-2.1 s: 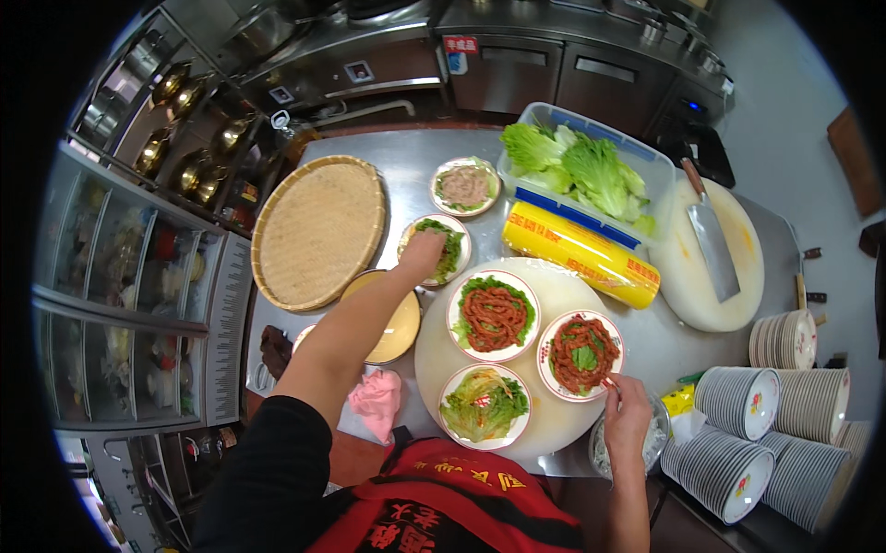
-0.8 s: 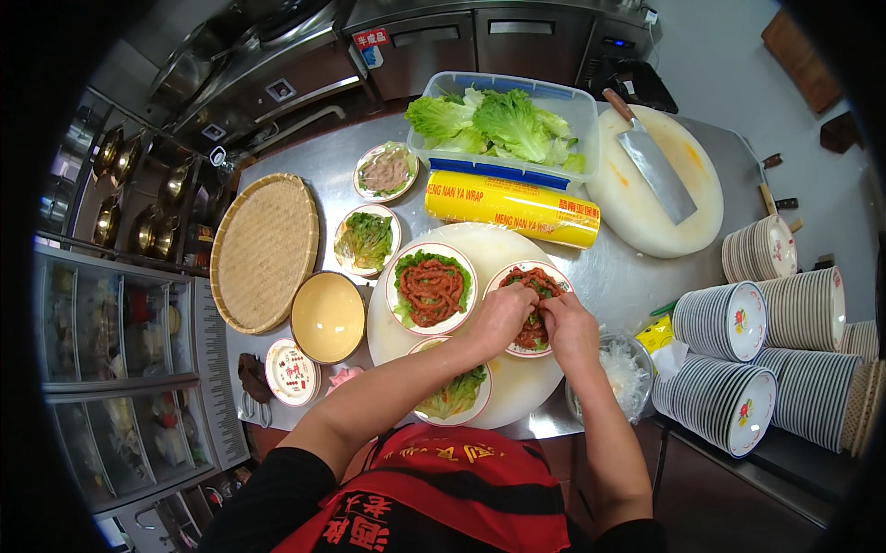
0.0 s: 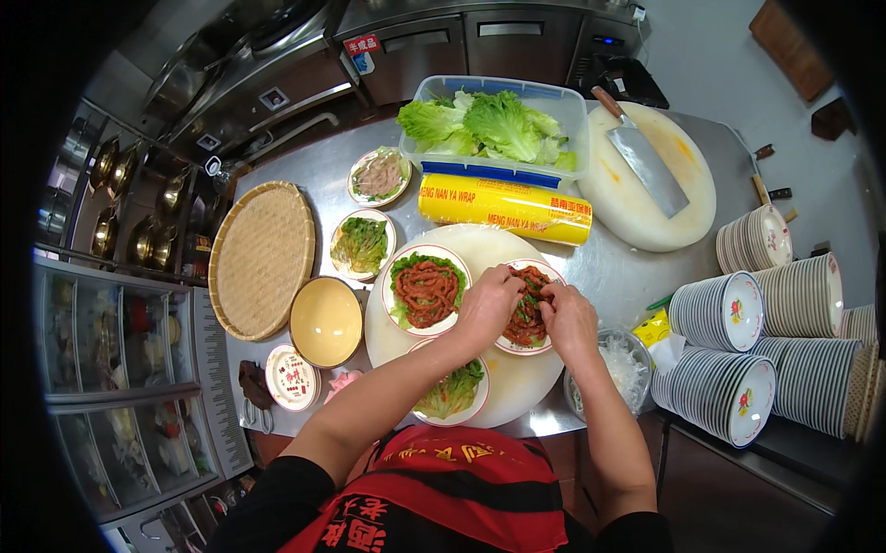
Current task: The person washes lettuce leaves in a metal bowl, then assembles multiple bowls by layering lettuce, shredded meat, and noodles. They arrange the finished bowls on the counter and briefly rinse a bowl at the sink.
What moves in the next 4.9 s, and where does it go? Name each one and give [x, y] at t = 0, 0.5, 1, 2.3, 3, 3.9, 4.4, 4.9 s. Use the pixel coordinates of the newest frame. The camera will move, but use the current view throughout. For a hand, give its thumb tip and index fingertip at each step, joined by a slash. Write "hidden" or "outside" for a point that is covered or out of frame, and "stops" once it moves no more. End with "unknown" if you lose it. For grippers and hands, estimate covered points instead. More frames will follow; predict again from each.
wilted sauce-stained lettuce: [451, 390] [451, 390] [451, 390] [451, 390] [451, 390] [451, 390] [431, 381] [450, 378]
left hand: [515, 298]/[518, 286] [521, 303]/[526, 282] [517, 294]/[521, 274] [515, 288]/[515, 280] [513, 277]/[511, 271] [407, 369]/[405, 357] [413, 384]/[415, 380] [374, 359]/[364, 350]
right hand: [546, 302]/[546, 296] [554, 300]/[551, 288] [556, 299]/[553, 282] [544, 295]/[544, 288] [541, 279]/[543, 271] [532, 379]/[529, 363] [430, 390]/[427, 351] [448, 398]/[438, 377]

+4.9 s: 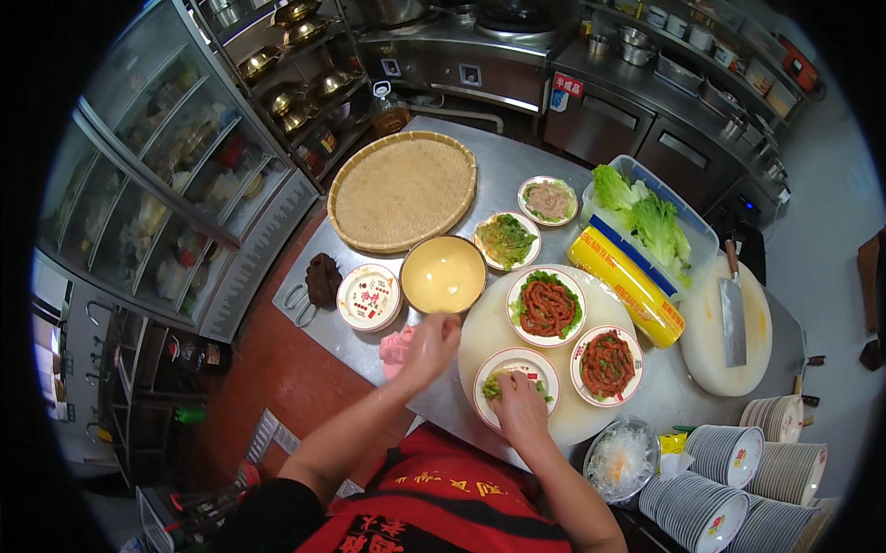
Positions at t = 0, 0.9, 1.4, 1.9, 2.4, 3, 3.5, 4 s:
white plate with red print and sauce stain: [508, 241] [493, 226] [495, 366] [503, 369] [495, 376] [494, 379] [457, 352] [458, 364]
wilted sauce-stained lettuce: [512, 387] [515, 386] [547, 394] [547, 394] [547, 394] [547, 394] [504, 399] [511, 394]
wilted sauce-stained lettuce: [507, 239] [492, 224] [482, 358] [516, 382] [505, 395] [506, 406] [502, 395] [511, 391]
left hand: [458, 334]/[453, 321] [475, 204]/[470, 204] [446, 368]/[450, 360] [467, 380]/[485, 360] [464, 368]/[476, 363] [458, 380]/[465, 370] [423, 359]/[423, 340] [426, 369]/[431, 354]
right hand: [496, 403]/[501, 381] [504, 409]/[522, 387] [470, 385]/[512, 341] [475, 404]/[475, 386] [469, 427]/[488, 423] [485, 434]/[495, 435] [507, 408]/[516, 389] [518, 393]/[520, 375]

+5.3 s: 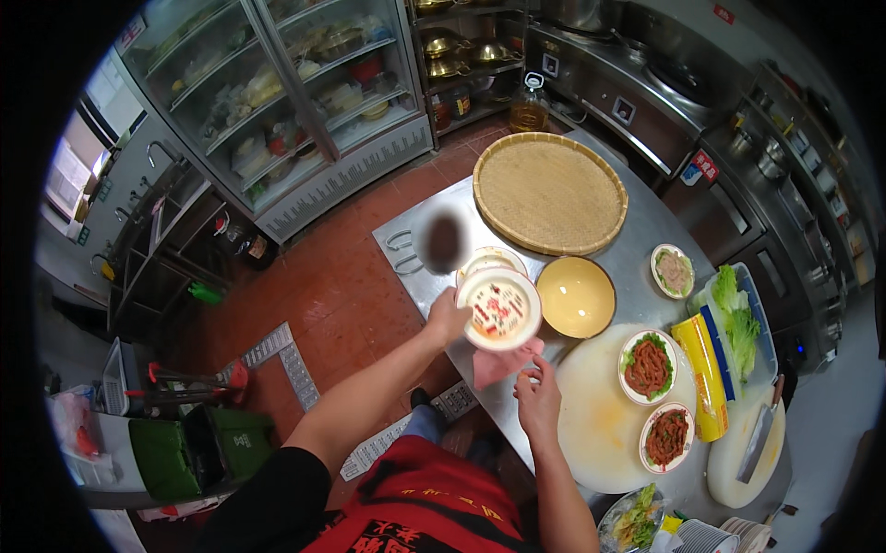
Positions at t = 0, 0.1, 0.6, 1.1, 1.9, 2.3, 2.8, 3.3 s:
white plate with red print and sauce stain: [498, 308] [485, 288] [523, 292] [354, 230] [163, 197] [197, 206] [187, 200] [187, 200]
chrome faucet lever: hidden hidden hidden hidden [168, 158] [185, 157] [194, 157] [199, 156]
left hand: [472, 311]/[466, 299] [462, 294]/[455, 284] [509, 305]/[495, 295] [354, 247]/[361, 245] [177, 213]/[176, 217] [207, 220]/[208, 221] [195, 215]/[191, 214] [194, 197]/[197, 198]
right hand: [523, 376]/[536, 360] [507, 363]/[522, 347] [539, 321]/[549, 314] [388, 242]/[403, 232] [195, 178]/[197, 185] [195, 158]/[201, 156] [199, 157]/[205, 153] [195, 193]/[195, 200]

